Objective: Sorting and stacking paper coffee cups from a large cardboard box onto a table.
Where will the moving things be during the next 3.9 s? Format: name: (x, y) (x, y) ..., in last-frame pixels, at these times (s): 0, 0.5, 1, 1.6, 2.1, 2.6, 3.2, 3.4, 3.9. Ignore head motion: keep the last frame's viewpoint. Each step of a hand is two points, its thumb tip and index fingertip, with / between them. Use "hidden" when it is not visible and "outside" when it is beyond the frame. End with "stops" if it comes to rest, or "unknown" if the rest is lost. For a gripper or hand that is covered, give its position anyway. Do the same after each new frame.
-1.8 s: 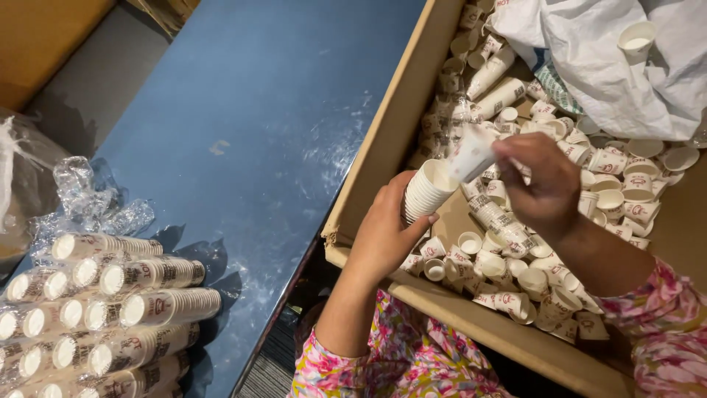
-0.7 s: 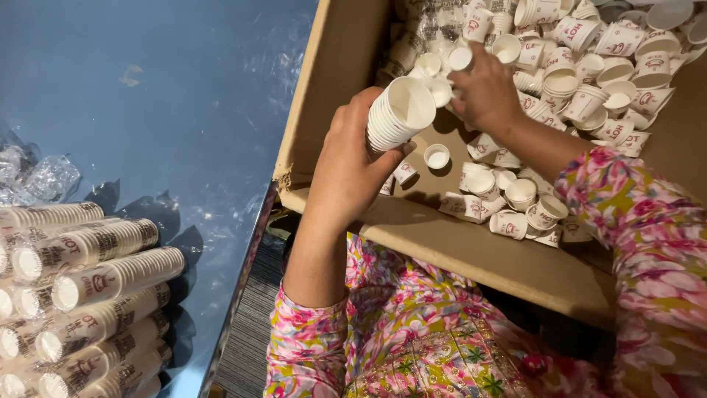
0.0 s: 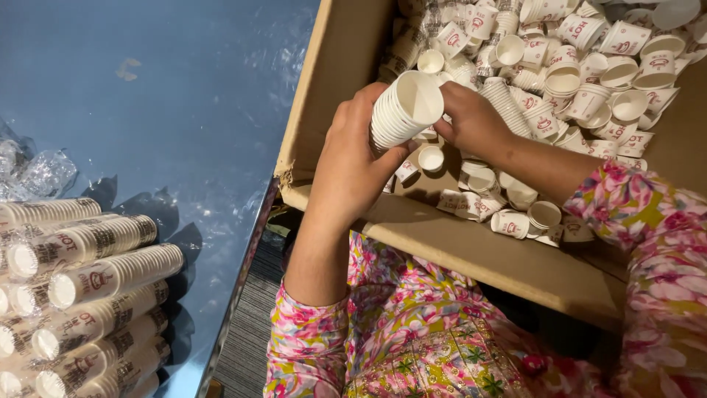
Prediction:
tall stack of paper cups: (404, 111) (406, 116) (400, 141) (403, 123) (387, 111) (395, 102) (390, 102) (394, 100) (398, 103)
printed paper cup: hidden (437, 134) (429, 140) (426, 113) hidden hidden hidden hidden hidden
printed paper cup: hidden hidden hidden hidden hidden hidden (454, 20) (419, 70) (423, 83)
printed paper cup: (431, 158) (431, 158) (431, 158) (431, 158) (431, 158) (431, 158) (431, 158) (431, 158) (416, 134)
left hand: (408, 146)/(387, 87) (410, 150)/(387, 92) (403, 169)/(398, 113) (403, 158)/(389, 101) (397, 145)/(369, 91) (392, 144)/(370, 88) (392, 144)/(362, 92) (394, 145)/(368, 93) (394, 147)/(369, 92)
right hand: (431, 124)/(424, 107) (439, 131)/(434, 119) (411, 128)/(396, 92) (413, 116)/(415, 96) (444, 78)/(440, 81) (448, 85)/(450, 72) (466, 41)/(475, 34) (453, 72)/(451, 70) (427, 141)/(418, 134)

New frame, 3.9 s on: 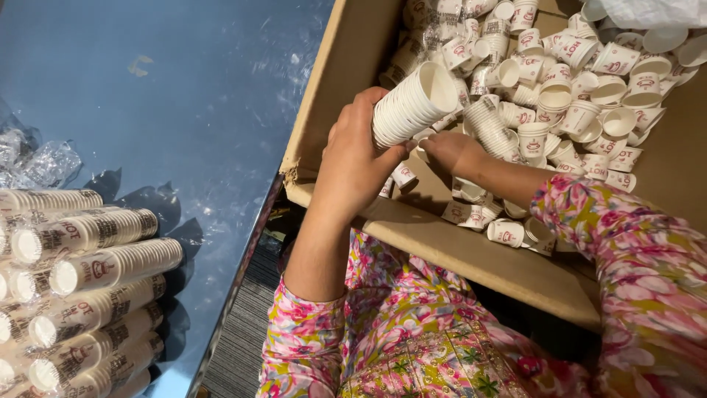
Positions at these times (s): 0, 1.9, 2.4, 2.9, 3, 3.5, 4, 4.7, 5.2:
tall stack of paper cups: (412, 105) hidden hidden outside outside outside outside outside (660, 75)
clear plastic sleeve: (442, 33) (442, 33) (496, 23) (689, 63) outside (706, 235) (706, 232) hidden (679, 229)
left hand: (406, 148)/(385, 92) (446, 33)/(440, 17) (455, 86)/(455, 82) (522, 41)/(530, 3) (549, 97)/(559, 47) (557, 151)/(578, 59) (550, 150)/(577, 67) (564, 153)/(593, 58) (568, 149)/(580, 50)

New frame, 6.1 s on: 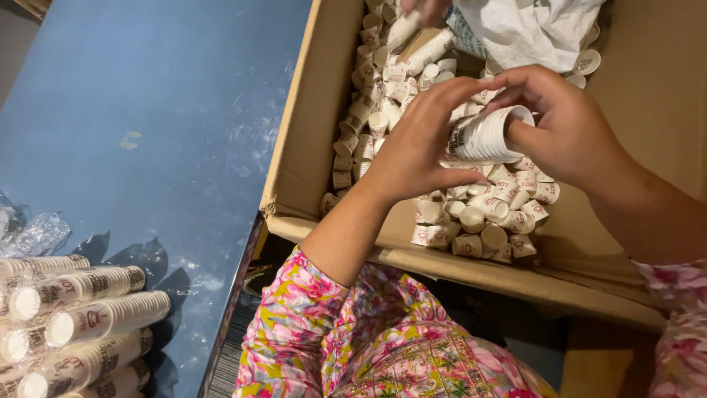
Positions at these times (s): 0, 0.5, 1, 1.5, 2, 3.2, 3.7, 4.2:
tall stack of paper cups: (486, 135) (468, 122) (465, 140) (478, 150) (508, 148) (446, 174) (441, 178) (440, 190)
clear plastic sleeve: (458, 137) (451, 132) (465, 140) (480, 148) (508, 144) (448, 170) (444, 171) (439, 193)
left hand: (486, 181)/(477, 84) (478, 162)/(467, 94) (474, 165)/(474, 108) (481, 187)/(484, 114) (490, 180)/(486, 97) (463, 131)/(460, 123) (469, 124)/(453, 87) (466, 138)/(441, 128)
right hand: (506, 124)/(492, 86) (502, 139)/(511, 123) (476, 164)/(478, 151) (500, 139)/(498, 124) (523, 129)/(515, 106) (497, 150)/(483, 140) (474, 174)/(468, 138) (502, 139)/(497, 104)

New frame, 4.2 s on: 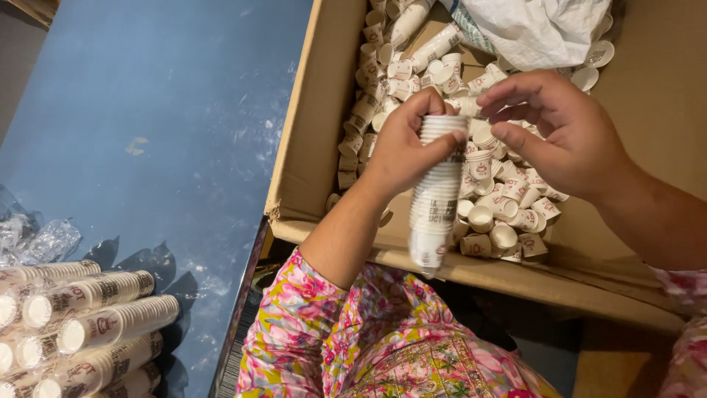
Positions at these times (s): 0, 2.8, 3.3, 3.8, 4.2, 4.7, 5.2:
tall stack of paper cups: (437, 190) outside outside stops
clear plastic sleeve: (437, 193) outside outside stops
wrapped stack of paper cups: hidden hidden hidden hidden (439, 174) (439, 174) (414, 173)
left hand: (462, 137)/(437, 127) outside outside (275, 383)/(260, 380) (400, 211)/(390, 179) (408, 201)/(394, 176) (389, 190)/(376, 170)

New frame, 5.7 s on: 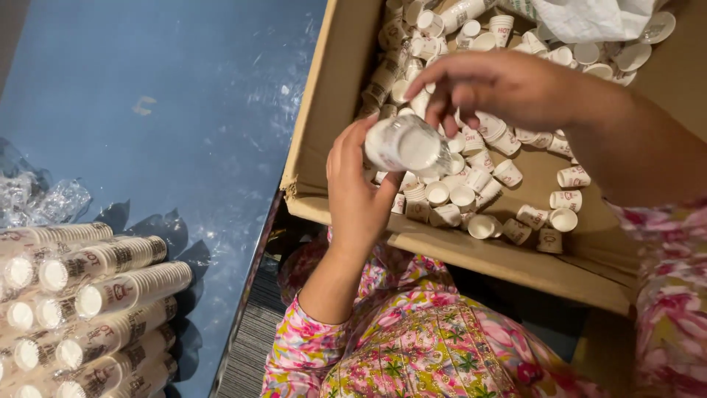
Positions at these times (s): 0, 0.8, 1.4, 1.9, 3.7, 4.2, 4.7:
wrapped stack of paper cups: (403, 146) (274, 257) outside outside outside outside outside
wrapped stack of paper cups: hidden hidden hidden (249, 345) outside outside outside
bunch of wrapped cup stacks: (83, 315) (83, 315) (83, 315) (83, 315) (83, 315) (83, 315) outside
left hand: (401, 169)/(369, 117) (419, 205)/(381, 160) outside outside outside outside outside
right hand: (441, 102)/(414, 90) (406, 81)/(404, 88) unknown

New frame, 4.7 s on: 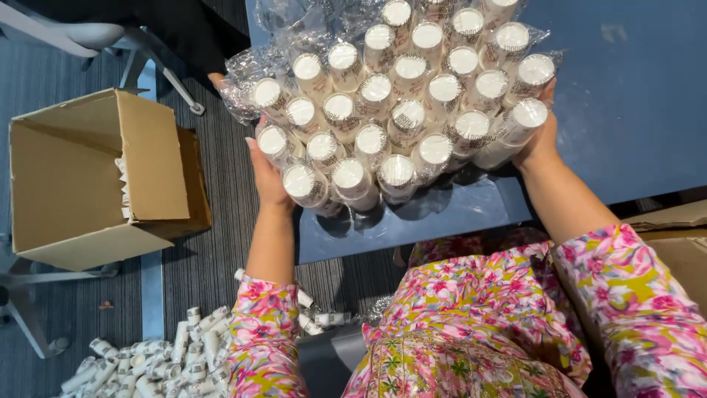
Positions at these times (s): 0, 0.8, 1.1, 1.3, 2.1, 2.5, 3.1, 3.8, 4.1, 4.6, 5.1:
bunch of wrapped cup stacks: (403, 111) (379, 6) stops
left hand: (247, 141)/(269, 112) (237, 165)/(230, 140) (297, 149)/(281, 132) (649, 227)/(638, 200) outside outside outside outside outside outside outside

